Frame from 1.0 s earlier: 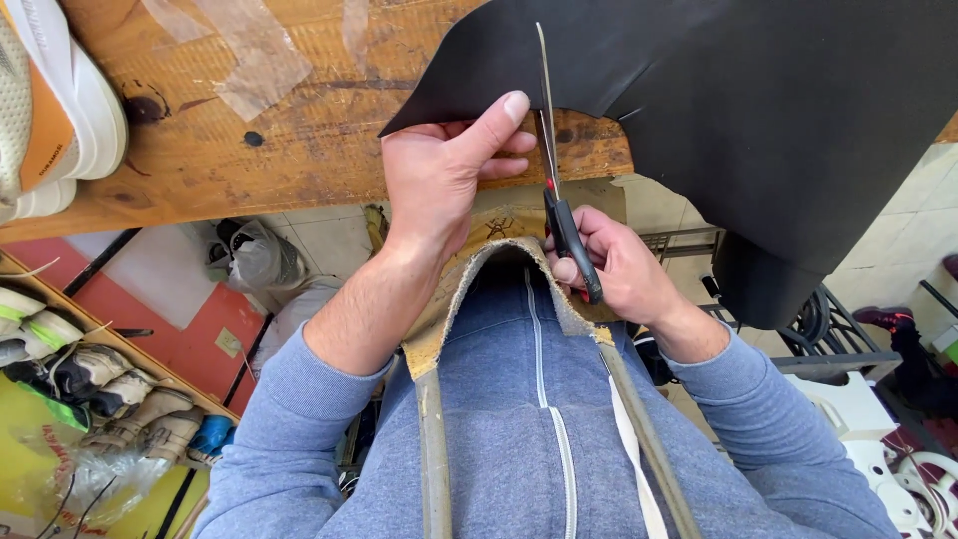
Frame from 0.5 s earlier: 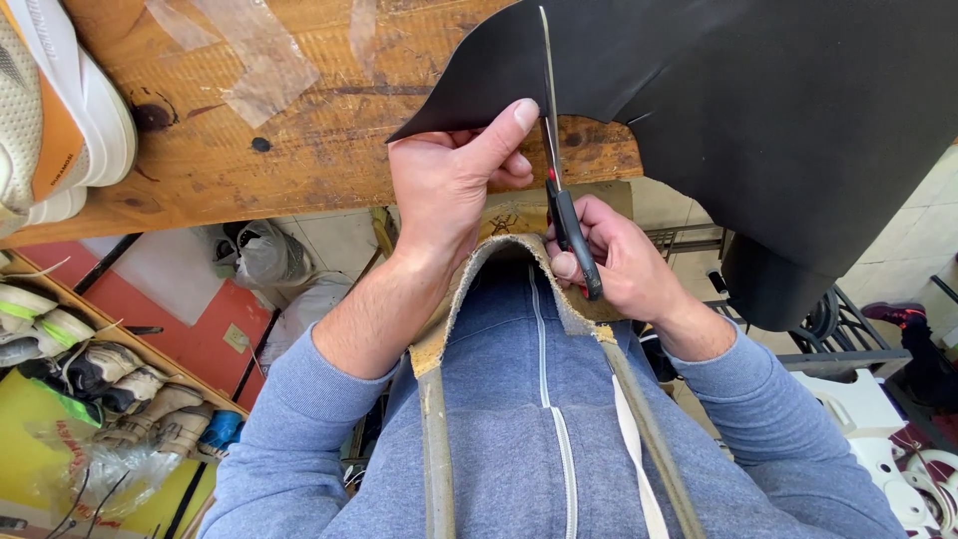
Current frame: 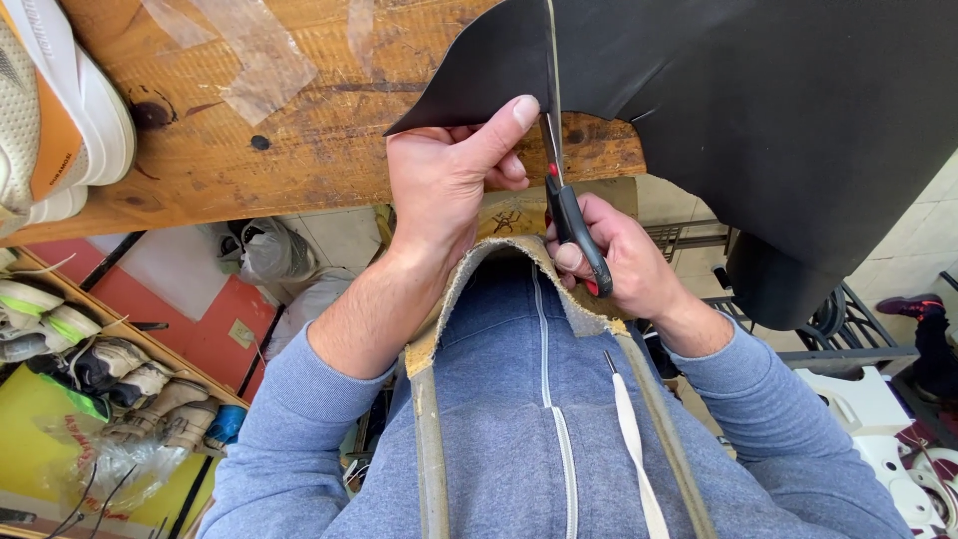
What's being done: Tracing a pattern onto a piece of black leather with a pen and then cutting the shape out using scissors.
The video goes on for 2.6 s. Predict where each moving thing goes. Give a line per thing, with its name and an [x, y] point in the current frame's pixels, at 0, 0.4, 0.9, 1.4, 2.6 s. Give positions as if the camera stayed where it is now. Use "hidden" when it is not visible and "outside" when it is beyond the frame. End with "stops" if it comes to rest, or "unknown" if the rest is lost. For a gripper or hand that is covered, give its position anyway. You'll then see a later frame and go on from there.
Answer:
black leather sheet: [744, 105] [746, 108] [747, 110] [752, 110] [793, 124]

